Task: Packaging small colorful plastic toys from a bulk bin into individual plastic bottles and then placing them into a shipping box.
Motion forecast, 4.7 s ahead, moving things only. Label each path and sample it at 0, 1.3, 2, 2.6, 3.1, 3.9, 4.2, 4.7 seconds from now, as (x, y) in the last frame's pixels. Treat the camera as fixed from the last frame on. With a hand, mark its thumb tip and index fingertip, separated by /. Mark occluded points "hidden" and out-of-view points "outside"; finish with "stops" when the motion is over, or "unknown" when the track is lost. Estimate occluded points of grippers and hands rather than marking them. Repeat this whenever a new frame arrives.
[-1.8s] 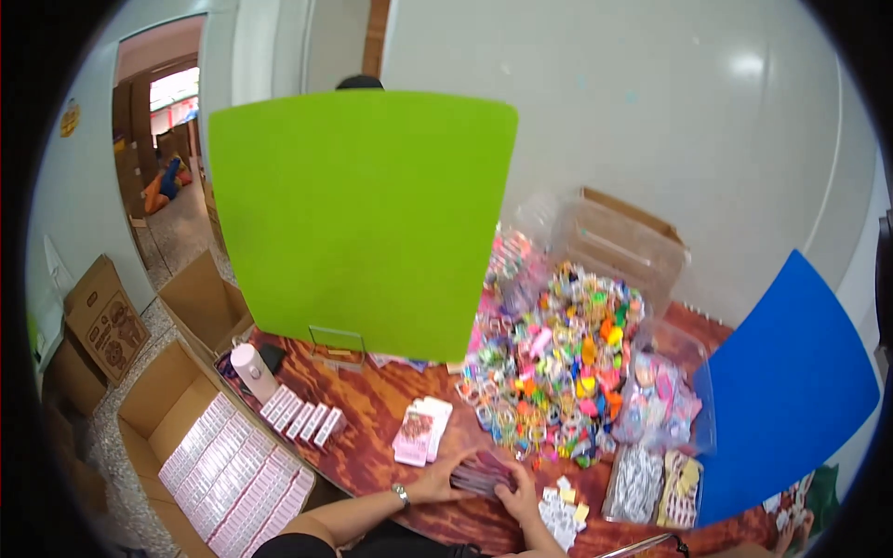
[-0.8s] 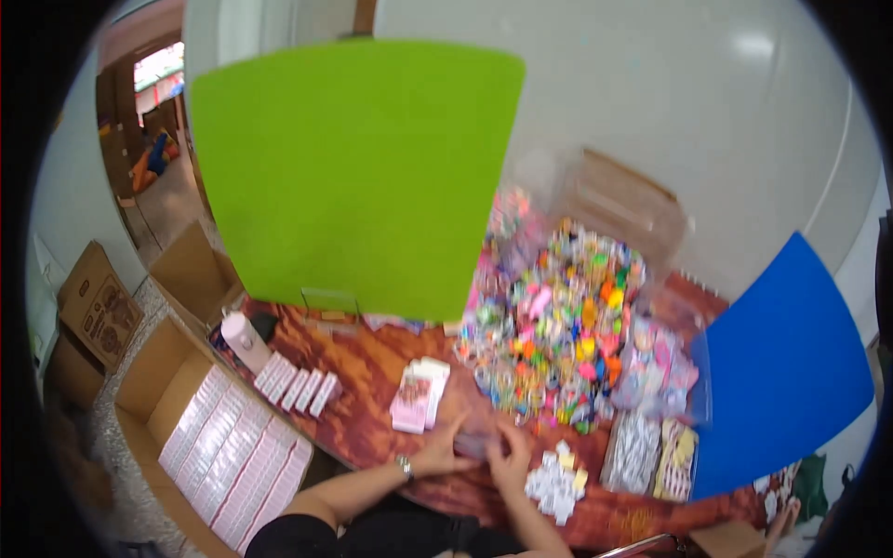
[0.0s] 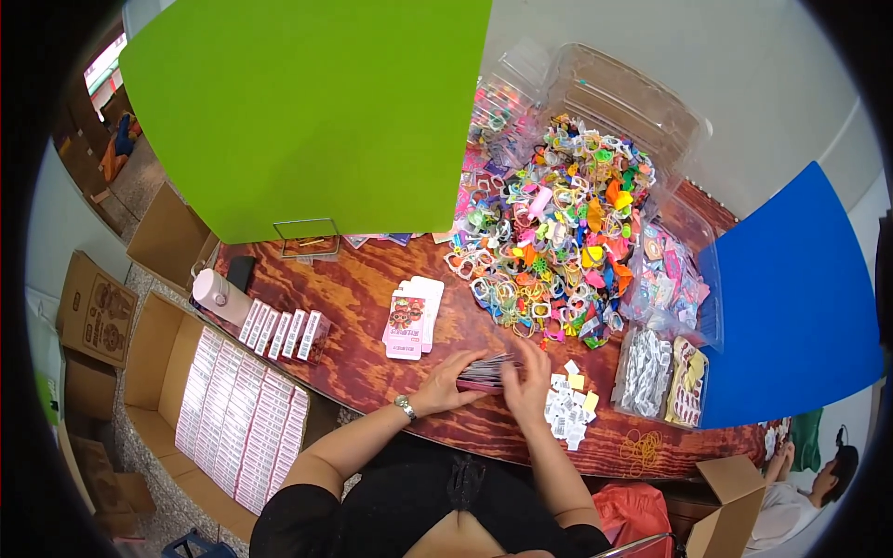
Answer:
left hand: (482, 397)/(484, 351) (477, 400)/(476, 345) (476, 392)/(479, 349) (477, 400)/(484, 352) (474, 389)/(482, 353) (472, 393)/(466, 336) (467, 390)/(462, 335) (470, 393)/(475, 343)
right hand: (496, 367)/(511, 343) (489, 364)/(499, 345) (489, 360)/(496, 342) (503, 361)/(513, 335) (493, 361)/(494, 348) (481, 363)/(487, 348) (490, 357)/(502, 340) (474, 368)/(484, 347)

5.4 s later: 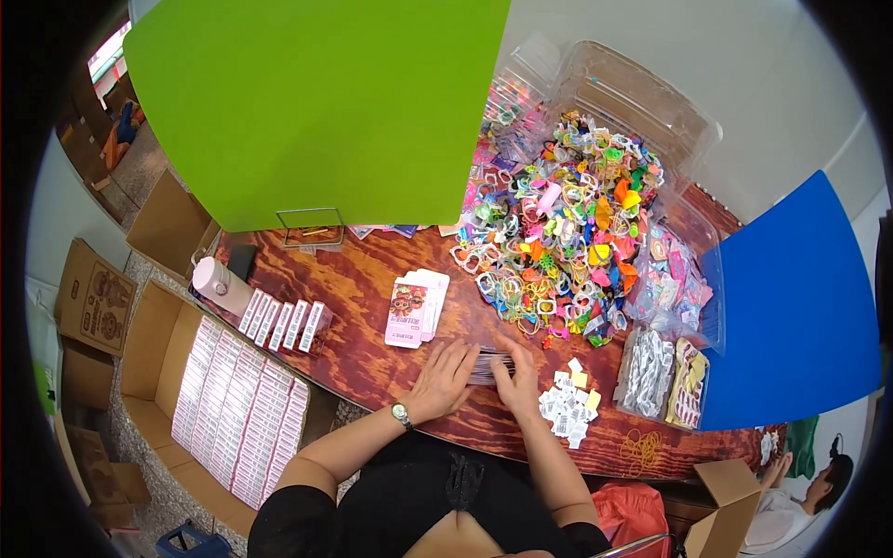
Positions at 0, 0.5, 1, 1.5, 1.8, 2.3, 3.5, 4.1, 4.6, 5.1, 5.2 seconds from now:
stack of purple picture cards: (487, 367) (478, 370) (473, 374) (472, 377) (471, 376) (474, 374) (471, 391) (467, 393) (455, 396) (488, 385) (487, 388)
left hand: (470, 388)/(478, 347) (473, 388)/(478, 343) (476, 388)/(475, 346) (471, 396)/(467, 344) (473, 396)/(463, 343) (475, 395)/(469, 348) (466, 411)/(462, 368) (465, 411)/(458, 366) (453, 409)/(453, 378) (470, 415)/(485, 402) (474, 423)/(484, 401)
right hand: (491, 360)/(499, 340) (483, 357)/(488, 344) (491, 350)/(495, 339) (488, 362)/(491, 351) (490, 362)/(487, 352) (491, 365)/(492, 362) (491, 377)/(491, 363) (487, 380)/(488, 367) (474, 377)/(477, 364) (494, 379)/(500, 359) (493, 380)/(501, 358)

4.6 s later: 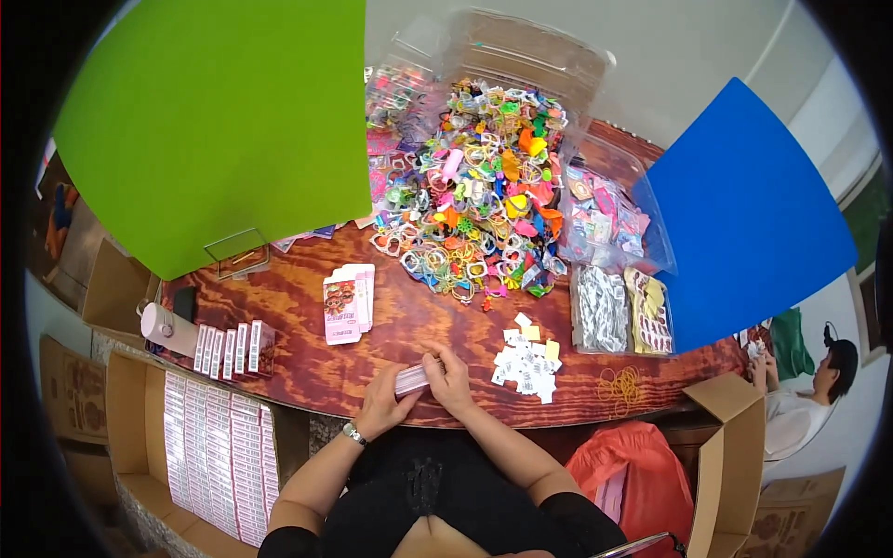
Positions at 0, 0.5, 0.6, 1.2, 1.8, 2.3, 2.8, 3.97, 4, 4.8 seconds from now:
stack of purple picture cards: (412, 379) (440, 365) (439, 368) (438, 369) (432, 367) (424, 381) stops
small pink printed carton: (340, 307) (340, 307) (340, 307) (340, 307) (340, 307) (348, 300) (354, 292) (407, 331) (408, 331) (398, 335)
left hand: (416, 394)/(406, 363) (434, 396)/(444, 379) (440, 403)/(441, 377) (441, 382)/(416, 348) (426, 378)/(408, 348) (385, 321)/(337, 290) (382, 310)/(328, 276) (418, 344)/(401, 314) (417, 344)/(401, 314) (421, 346)/(377, 298)
right hand: (427, 357)/(426, 343) (449, 355)/(450, 335) (447, 356)/(451, 333) (451, 377)/(467, 350) (427, 386)/(461, 348) (450, 373)/(476, 334) unknown

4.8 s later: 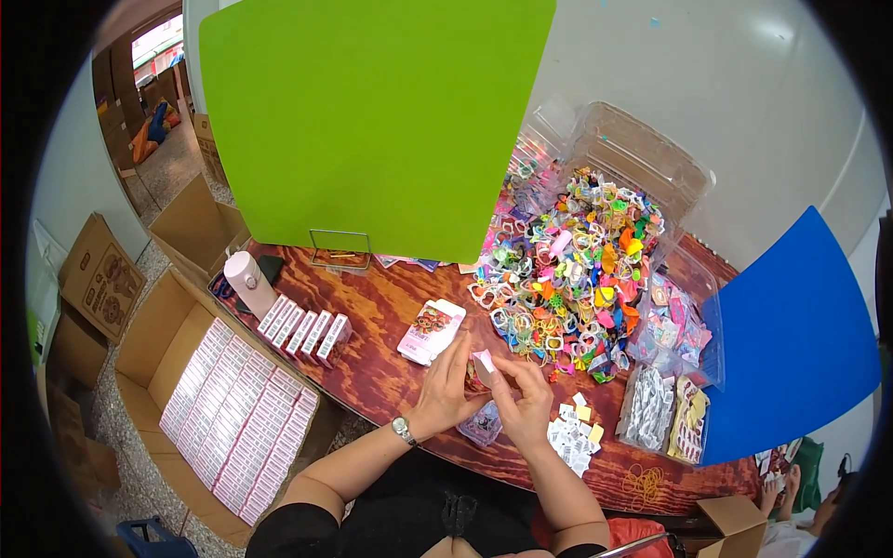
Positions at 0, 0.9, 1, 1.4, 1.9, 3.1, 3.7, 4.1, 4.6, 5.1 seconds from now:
single purple picture card: hidden hidden hidden hidden (486, 414) (477, 381) hidden hidden hidden hidden
small plastic toy ring: hidden hidden hidden hidden hidden hidden (550, 359) (567, 350) (577, 336) (572, 351)
left hand: (487, 391)/(468, 335) (480, 390)/(466, 336) (479, 389)/(467, 335) (493, 396)/(463, 329) (482, 399)/(460, 347) (474, 400)/(462, 360) (469, 397)/(453, 355) stops
right hand: (495, 376)/(496, 359) (494, 384)/(498, 362) (493, 383)/(498, 361) (512, 363)/(509, 351) (493, 409)/(507, 399) (488, 389)/(481, 377) (532, 370)/(540, 361) (572, 348)/(574, 348) (586, 332)/(584, 325) (575, 350)/(572, 349)

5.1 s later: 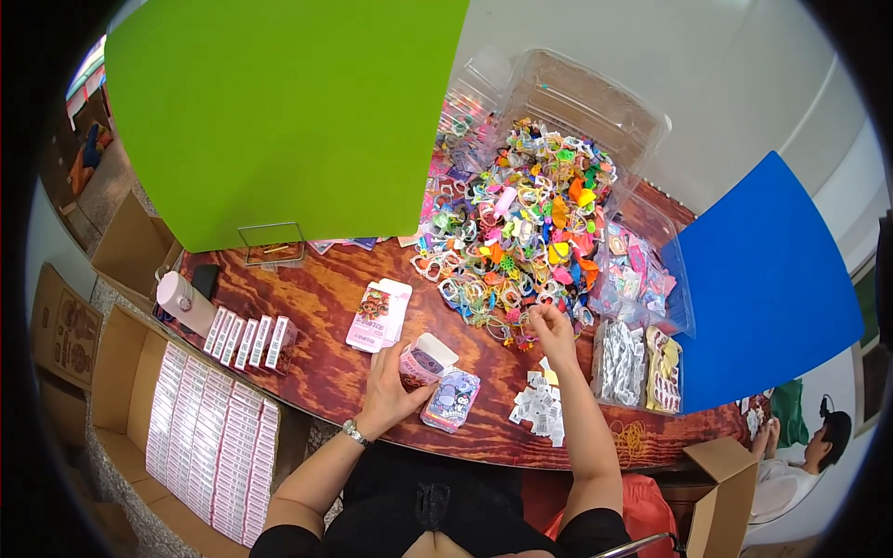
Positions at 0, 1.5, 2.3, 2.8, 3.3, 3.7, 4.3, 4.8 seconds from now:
small pink printed carton: (423, 363) (436, 360) (446, 360) (447, 361) (451, 362) (467, 361) (445, 355) (452, 368)
small plastic toy ring: (532, 314) (446, 338) hidden hidden hidden hidden hidden hidden
small yellow paper tag: (550, 377) hidden (551, 376) (537, 379) (545, 376) (514, 346) hidden hidden
left hand: (434, 384)/(408, 340) (454, 378)/(427, 325) (453, 388)/(432, 333) (454, 389)/(434, 333) (457, 390)/(439, 335) (467, 385)/(454, 336) (465, 385)/(432, 327) (463, 390)/(443, 348)
right hand: (535, 312)/(531, 311) (452, 351)/(445, 325) (553, 376)/(559, 368) (538, 382)/(543, 373) (541, 376)/(548, 373) (511, 351)/(516, 345) (473, 371)/(477, 356) (471, 369)/(474, 353)

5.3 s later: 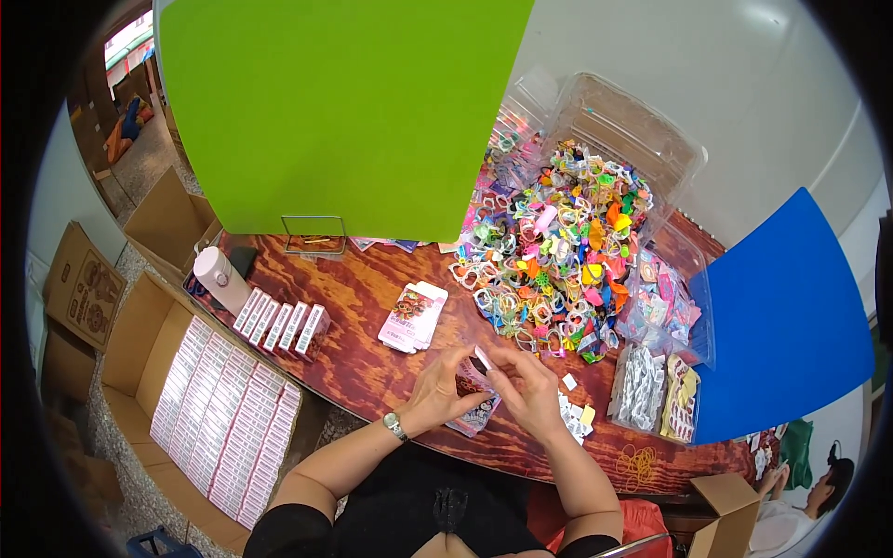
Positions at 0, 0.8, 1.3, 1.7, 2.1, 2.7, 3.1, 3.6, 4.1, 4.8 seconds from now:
small pink printed carton: (474, 374) (467, 370) (459, 368) (399, 368) (303, 337) (309, 339) (313, 340) (318, 341) (303, 350) (303, 350)
small pink printed carton: (407, 315) (407, 315) (407, 315) (407, 315) (407, 315) (407, 315) (407, 315) (407, 320) (405, 322) (422, 334)
left hand: (485, 395)/(470, 346) (479, 390)/(455, 328) (471, 390)/(447, 326) (401, 375)/(397, 341) (335, 316)/(326, 284) (331, 338)/(319, 299) (316, 349)/(314, 318) (323, 351)/(313, 317) (385, 338)/(376, 320) (449, 363)/(411, 321)
right hand: (492, 375)/(494, 359) (486, 380)/(487, 355) (472, 378)/(470, 351) (435, 374)/(428, 347) (406, 352)/(398, 322) (330, 355)/(327, 299) (335, 362)/(325, 306) (412, 358)/(407, 320) (422, 351)/(408, 334) (444, 402)/(432, 388)

